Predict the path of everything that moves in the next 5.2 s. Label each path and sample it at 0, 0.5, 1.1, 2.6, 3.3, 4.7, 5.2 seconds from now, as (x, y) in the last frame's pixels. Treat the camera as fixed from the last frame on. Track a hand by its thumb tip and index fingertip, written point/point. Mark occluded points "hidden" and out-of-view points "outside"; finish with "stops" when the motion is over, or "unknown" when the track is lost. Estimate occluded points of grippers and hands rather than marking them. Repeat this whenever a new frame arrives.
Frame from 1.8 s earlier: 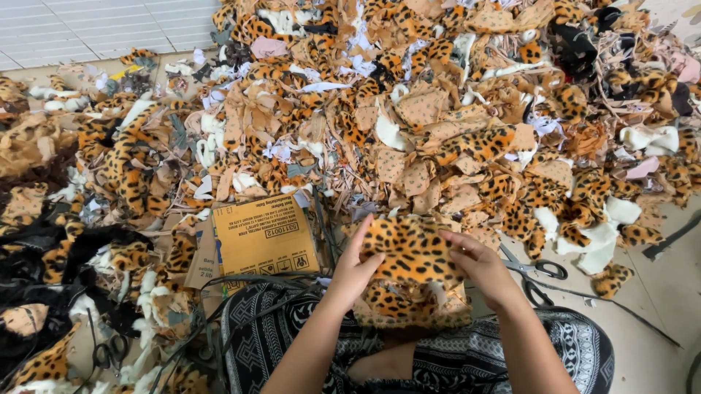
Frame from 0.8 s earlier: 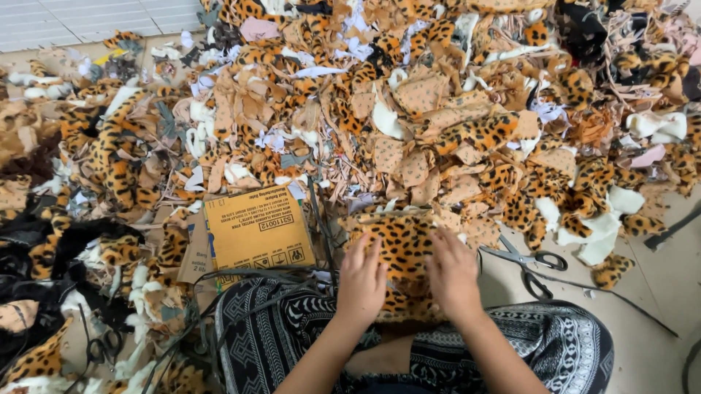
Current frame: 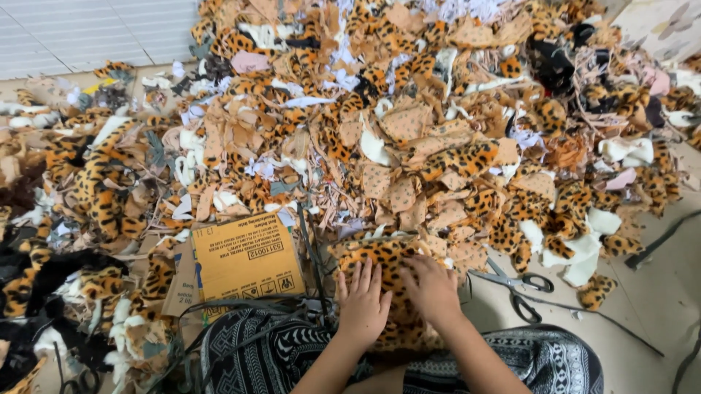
small leopard-print fur scrap: hidden (394, 204) (422, 261) (405, 279) (405, 279) hidden hidden
leopard-print fur strip: (460, 160) (460, 160) (460, 160) (460, 160) (485, 175) (465, 313) (459, 309)
left hand: (393, 291)/(380, 266) (383, 275)/(386, 266) (407, 279)/(405, 261) (402, 297)/(393, 265) (403, 292)/(392, 271) (438, 270)/(437, 282) (425, 268)/(422, 257)
right hand: (400, 269)/(405, 260) (404, 211)/(402, 211) (445, 263)/(443, 256) (404, 297)/(416, 264) (451, 193)/(449, 184) (460, 338)/(454, 311) (462, 334)/(459, 317)

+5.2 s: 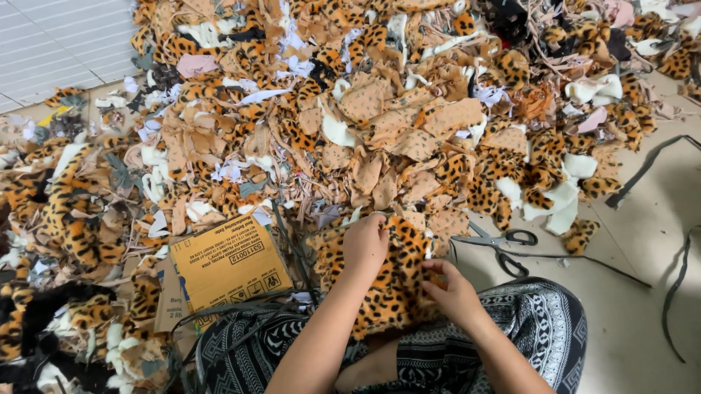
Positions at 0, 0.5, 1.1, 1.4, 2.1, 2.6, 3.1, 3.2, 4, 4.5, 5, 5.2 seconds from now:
leopard-print fur strip: (406, 257) (410, 256) (409, 278) (409, 278) (409, 278) hidden hidden hidden hidden hidden hidden hidden
tan-backed leopard fur strip: (449, 118) (449, 118) (449, 118) (391, 140) (442, 161) stops
small tan-backed leopard fur piece: (416, 144) (416, 144) (416, 144) (416, 144) (377, 163) (341, 220) (390, 253) (398, 245) (403, 249) (404, 276) (421, 267) (419, 285)
left hand: (386, 228)/(382, 219) (407, 261)/(409, 240) (379, 250)/(374, 235) (379, 247)/(376, 235) (382, 250)/(381, 245) (360, 227)/(363, 226) (382, 254)/(369, 232) (382, 246)/(371, 235) (406, 245)/(404, 229) (414, 273)/(410, 261) (417, 290)/(382, 298) (395, 291)/(371, 299)
right hand: (424, 282)/(422, 267) (422, 289)/(419, 272) (409, 183)/(413, 168) (427, 149)/(417, 138) (402, 183)/(399, 173) (381, 286)/(366, 273) (418, 233)/(412, 224) (419, 226)/(419, 212) (415, 257)/(407, 228) (427, 280)/(432, 270) (431, 262)/(444, 243) (426, 287)/(437, 266)

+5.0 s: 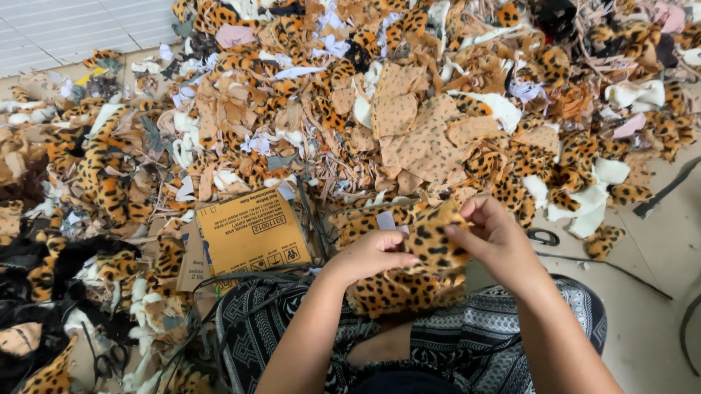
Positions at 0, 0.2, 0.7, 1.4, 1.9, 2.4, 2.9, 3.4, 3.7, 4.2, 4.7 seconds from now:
small tan-backed leopard fur piece: (436, 239) (430, 260) (398, 105) (417, 149) (420, 259) (423, 292) (414, 292) (387, 285) (387, 285) hidden hidden
left hand: (430, 261)/(395, 265) (406, 265)/(382, 269) (370, 125)/(356, 94) (393, 178)/(387, 166) (414, 284)/(405, 259) (397, 298)/(397, 279) (393, 280)/(390, 285) (383, 243)/(372, 216) (380, 244)/(373, 218) (353, 231)/(341, 207) (247, 239)/(220, 245)
right hand: (445, 236)/(460, 220) (436, 264)/(448, 246) (436, 121)/(444, 92) (443, 145)/(442, 133) (424, 264)/(431, 231) (447, 294)/(450, 279) (438, 278)/(434, 275) (384, 235)/(392, 206) (384, 236)/(390, 208) (362, 224)/(375, 199) (300, 228)/(308, 218)

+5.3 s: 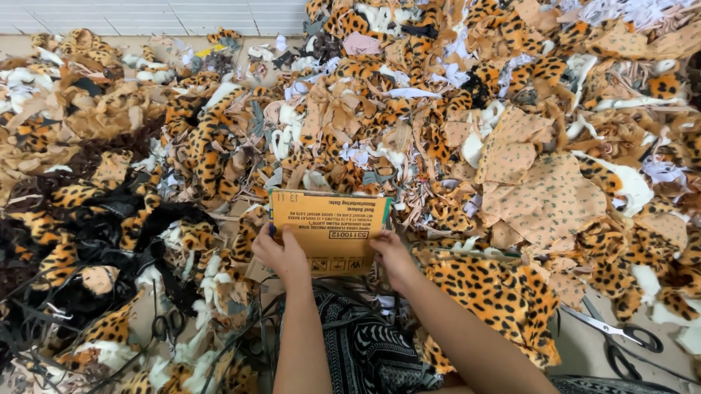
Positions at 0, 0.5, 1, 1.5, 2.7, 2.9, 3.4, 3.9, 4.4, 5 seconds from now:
yellow cardboard sheet: (328, 232) (481, 250) (492, 315) (491, 315) (344, 231) (356, 229) (352, 251) stops
cardboard sheet with colourful Jaguar print: hidden (490, 244) (506, 314) (507, 315) (496, 313) (494, 314) (505, 320) (502, 319) (500, 327) (487, 324)
left hand: (287, 227)/(271, 225) (416, 247)/(412, 239) (438, 279)/(421, 265) (437, 278)/(424, 270) (347, 248)/(303, 255) (364, 248)/(318, 252) (481, 277)/(478, 251) (441, 279)/(429, 246) (452, 297)/(413, 263) (462, 366)/(469, 288)
right hand: (368, 240)/(373, 233) (557, 239)/(551, 228) (532, 311)/(551, 297) (533, 316)/(546, 307) (555, 294)/(550, 282) (542, 290)/(538, 279) (519, 282)/(524, 268) (521, 305)/(549, 280) (500, 333)/(547, 282) (482, 367)/(480, 287)

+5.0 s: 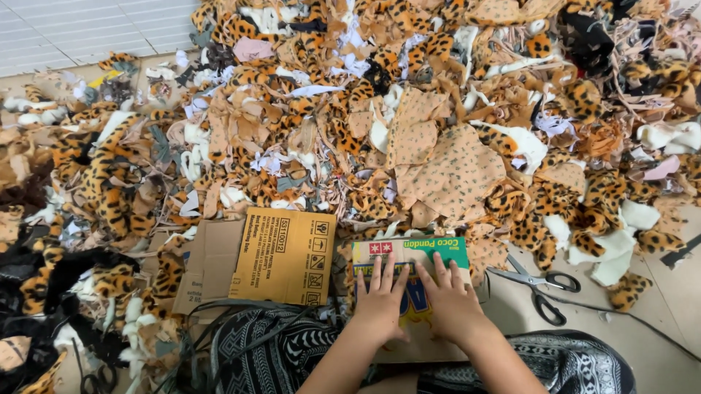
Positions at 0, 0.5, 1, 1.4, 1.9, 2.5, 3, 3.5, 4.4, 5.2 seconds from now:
wide tan spotted fabric piece: (452, 175) (452, 175) (452, 175) (427, 232) (419, 270) (409, 291) (406, 294) stops
long tan spotted fabric piece: (416, 127) (416, 127) (416, 127) (416, 127) (416, 127) (416, 127) (416, 127) (416, 127) (401, 127) (444, 271)
left hand: (409, 342)/(408, 266) (406, 331)/(405, 260) (415, 285)/(404, 253) (424, 223)/(409, 215) (386, 269)/(377, 258) (367, 307)/(363, 304) (353, 292)/(349, 290) (411, 315)/(411, 279) (392, 279)/(396, 264) (421, 238)/(424, 222)
right hand: (430, 338)/(418, 262) (429, 324)/(416, 258) (453, 200)/(456, 205) (451, 250)/(452, 261) (458, 288)/(469, 264) (461, 301)/(466, 296) (455, 296)/(472, 280) (433, 299)/(427, 276) (403, 163)/(414, 151) (472, 307)/(475, 304)

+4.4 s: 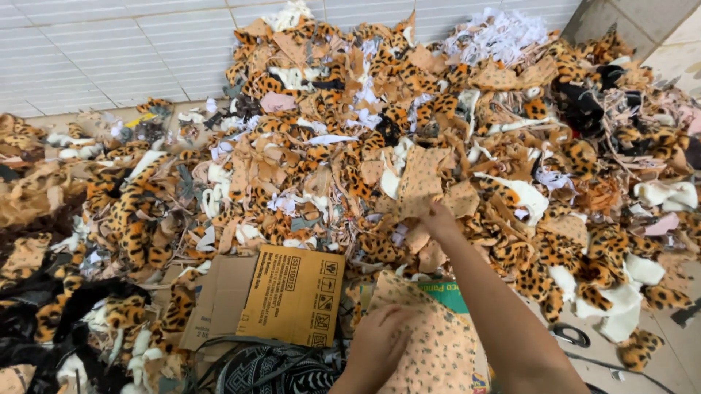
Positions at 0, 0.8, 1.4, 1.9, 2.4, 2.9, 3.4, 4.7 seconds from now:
wide tan spotted fabric piece: (427, 337) (427, 337) (427, 337) (419, 336) (411, 337) (410, 338) (408, 337) (393, 332)
long tan spotted fabric piece: (422, 180) (464, 319) (462, 326) (462, 335) (464, 339) (464, 340) (463, 341) (444, 334)
left hand: (410, 326)/(414, 312) (440, 286)/(442, 270) (419, 300)/(424, 278) (404, 302)/(405, 280) (382, 300)/(371, 303) (374, 298)/(371, 298) (371, 298)/(367, 299) (414, 330)/(407, 294)
right hand: (420, 211)/(430, 200) (491, 360)/(494, 357) (478, 344)/(490, 329) (475, 326)/(477, 311) (467, 296)/(473, 300) (458, 296)/(467, 298) (461, 296)/(473, 290) (414, 317)/(421, 287)

